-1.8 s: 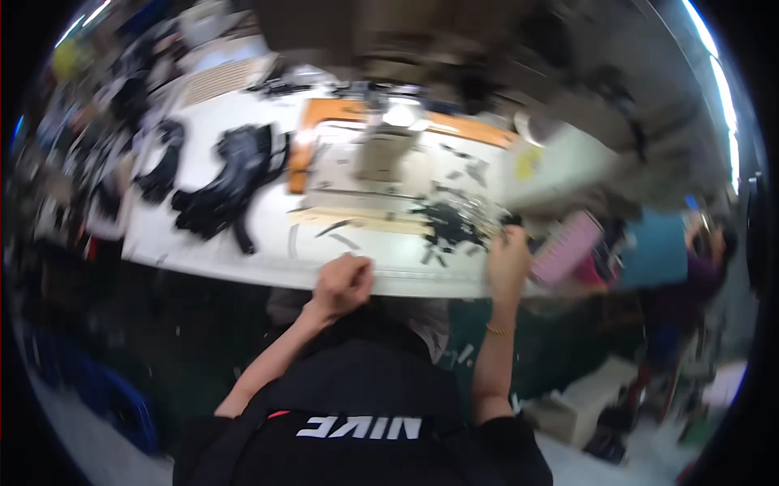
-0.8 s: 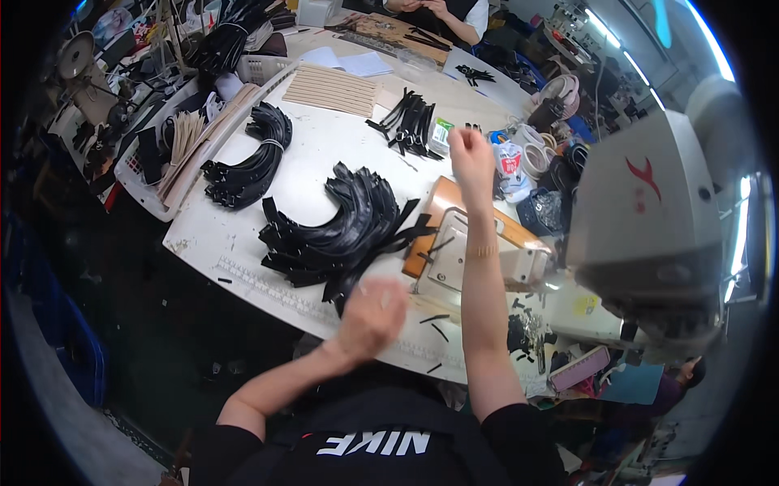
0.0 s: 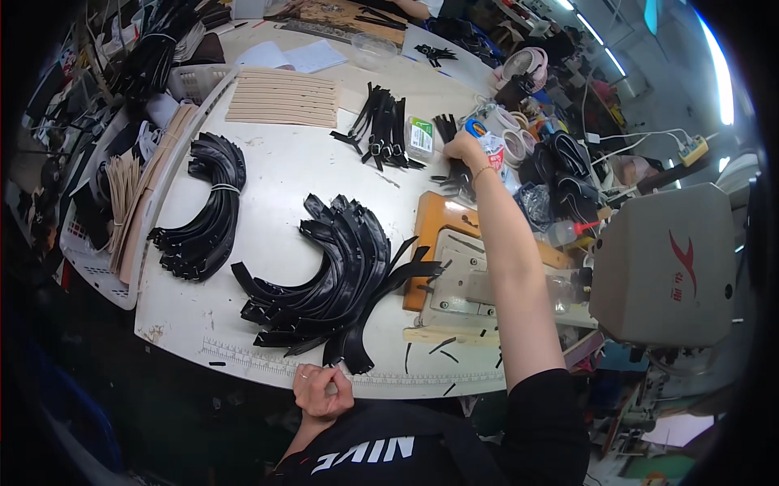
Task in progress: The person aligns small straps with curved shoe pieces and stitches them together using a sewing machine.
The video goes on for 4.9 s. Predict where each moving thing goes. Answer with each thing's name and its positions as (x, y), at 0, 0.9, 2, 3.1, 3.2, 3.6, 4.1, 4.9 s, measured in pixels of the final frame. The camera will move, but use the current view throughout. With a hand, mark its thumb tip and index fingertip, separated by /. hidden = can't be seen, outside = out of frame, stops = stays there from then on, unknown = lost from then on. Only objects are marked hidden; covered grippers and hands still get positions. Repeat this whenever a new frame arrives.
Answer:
curved black shoe piece: hidden hidden (392, 257) (521, 340) (519, 337) (523, 331) (524, 331) (507, 314)
bunch of thin black straps: (454, 164) (530, 322) (519, 272) (544, 295) stops
left hand: (332, 370)/(334, 368) (306, 344)/(305, 342) (400, 266)/(397, 257) (536, 312)/(527, 322) (536, 303)/(528, 317) (558, 303)/(554, 311) (559, 299)/(552, 308) (519, 292)/(516, 291)
right hand: (444, 156)/(456, 150) (455, 348)/(480, 356) (513, 293)/(527, 259) (542, 320)/(528, 331) (540, 315)/(528, 329) (534, 306)/(519, 314) (540, 305)/(523, 311) (576, 340)/(571, 337)

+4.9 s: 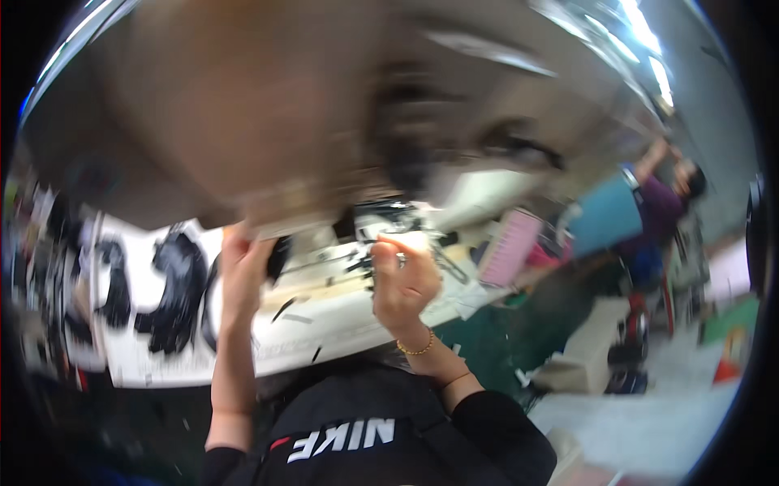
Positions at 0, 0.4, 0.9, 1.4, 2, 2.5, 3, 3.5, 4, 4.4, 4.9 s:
curved black shoe piece: (279, 255) (269, 245) (265, 236) (279, 243) (282, 245) (281, 247) (285, 244) stops
thin black strap: hidden hidden hidden hidden hidden hidden hidden hidden (397, 224) (355, 207) (312, 244)
left hand: (273, 227)/(279, 227) (260, 221)/(259, 229) (265, 250)/(256, 239) (274, 251)/(270, 247) (282, 257)/(280, 253) (272, 249)/(271, 240) (272, 251)/(269, 245) (275, 254)/(274, 248) (282, 255)/(279, 250) (287, 256)/(273, 246) (291, 261)/(274, 238)
right hand: (387, 244)/(383, 243) (596, 205)/(608, 198) (598, 201)/(612, 195) (581, 262)/(583, 264) (292, 241)/(288, 247) (287, 239)/(287, 246) (336, 237)/(337, 233) (410, 176)/(410, 180) (450, 160)/(445, 179) (367, 215)/(363, 221) (315, 244)/(318, 251)

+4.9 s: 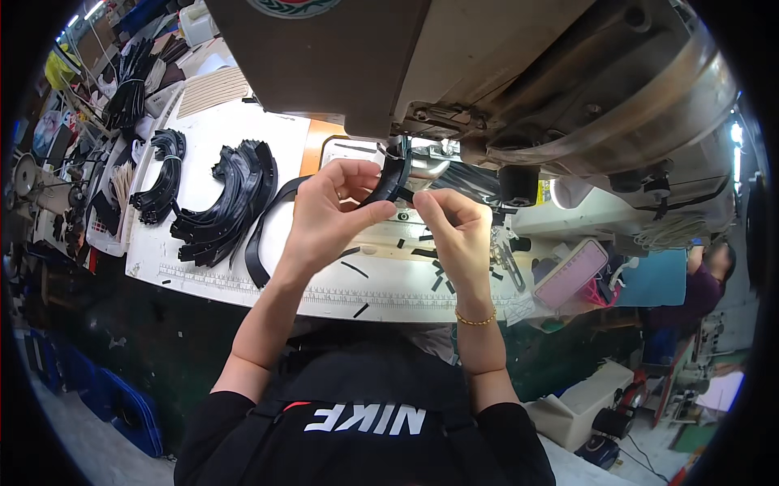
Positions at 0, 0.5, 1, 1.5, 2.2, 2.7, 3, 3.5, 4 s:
curved black shoe piece: (389, 183) (385, 196) (380, 197) (389, 190) (389, 185) (385, 196) (382, 203) (385, 204) (392, 190)
thin black strap: (413, 197) (410, 196) (423, 175) (428, 170) (428, 154) hidden hidden hidden hidden
left hand: (387, 206)/(374, 178) (387, 187)/(385, 179) (396, 163)/(388, 166) (394, 167)/(388, 176) (393, 151)/(388, 164) (385, 177)/(383, 170) (385, 181)/(384, 175) (387, 180)/(385, 173) (386, 200)/(385, 182)
right hand: (417, 198)/(414, 207) (415, 198)/(411, 204) (438, 181)/(434, 190) (509, 200)/(496, 173) (568, 241)/(566, 224) (375, 210)/(376, 209) (383, 211)/(382, 211) (400, 194)/(396, 190) (404, 190)/(393, 182)

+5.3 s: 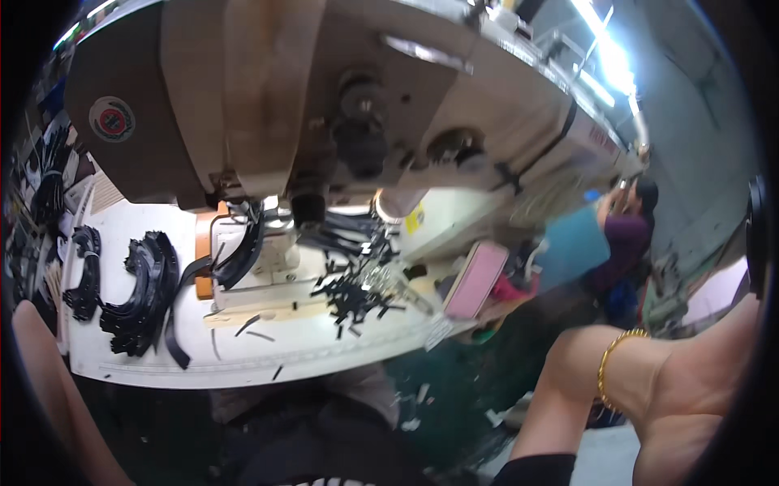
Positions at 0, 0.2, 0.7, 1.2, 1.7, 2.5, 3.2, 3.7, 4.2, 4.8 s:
curved black shoe piece: (247, 249) (247, 249) (247, 249) (247, 249) (247, 249) (247, 249) (247, 249) (247, 249) (247, 249) (238, 228)
short black loop strip: hidden hidden hidden hidden (375, 288) (346, 270) (304, 312) (307, 316) (293, 317) (268, 234)
small silver buckle: hidden hidden hidden hidden (355, 258) (342, 266) (298, 312) (310, 315) (296, 318) (275, 232)
right hand: (442, 359)/(440, 329) (454, 334)/(456, 304) (363, 323)/(367, 318) (360, 314)/(366, 313) (373, 292)/(374, 288) (349, 274)/(349, 271) (308, 318)/(309, 305) (311, 313)/(314, 316) (298, 317)/(297, 315) (280, 233)/(280, 245)

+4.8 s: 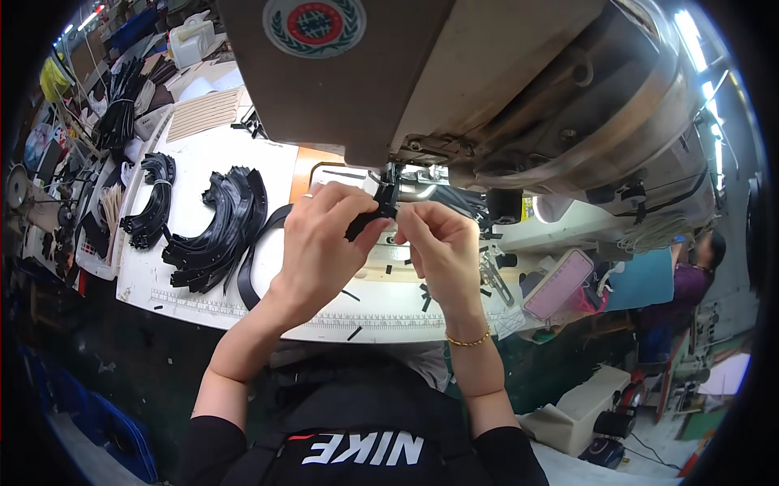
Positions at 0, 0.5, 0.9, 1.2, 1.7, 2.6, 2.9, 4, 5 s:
curved black shoe piece: (376, 209) (380, 204) (375, 207) (373, 216) (377, 216) (386, 198) (386, 201) (360, 182) (322, 184)
left hand: (378, 224)/(372, 208) (372, 213)/(368, 205) (377, 225)/(371, 208) (375, 205)/(376, 205) (380, 206)/(375, 209) (379, 186)/(380, 186) (380, 190)/(382, 191) (362, 156)/(364, 160) (305, 205)/(299, 199)
right hand: (404, 214)/(399, 226) (395, 207)/(389, 219) (394, 206)/(393, 212) (395, 207)/(390, 216) (398, 214)/(388, 224) (588, 257)/(594, 248) (594, 249)/(593, 239) (455, 232)/(473, 214) (463, 241)/(459, 238)

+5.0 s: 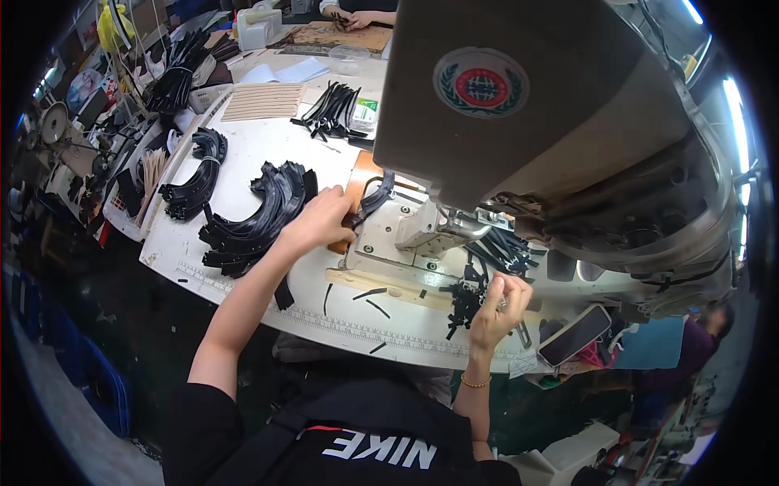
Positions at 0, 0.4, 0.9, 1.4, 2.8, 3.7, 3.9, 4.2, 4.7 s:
curved black shoe piece: (376, 198) (377, 180) stops
curved black shoe piece: (282, 273) (400, 288) (403, 260) (405, 257) (418, 252) (399, 271) (401, 269) (400, 266) (429, 261)
left hand: (353, 214)/(348, 206) (421, 263)/(426, 254) (437, 218)/(434, 221) (435, 216)/(434, 214) (431, 244)/(428, 227) (345, 290)/(359, 276) (341, 278)/(357, 267) (352, 286)/(357, 279) (382, 315)/(396, 308)
right hand: (500, 279)/(496, 276) (412, 273)/(420, 270) (447, 239)/(436, 253) (425, 311)/(422, 307) (449, 243)/(434, 243) (454, 239)/(441, 237) (456, 237)/(442, 238) (453, 238)/(440, 240) (460, 238)/(449, 242)

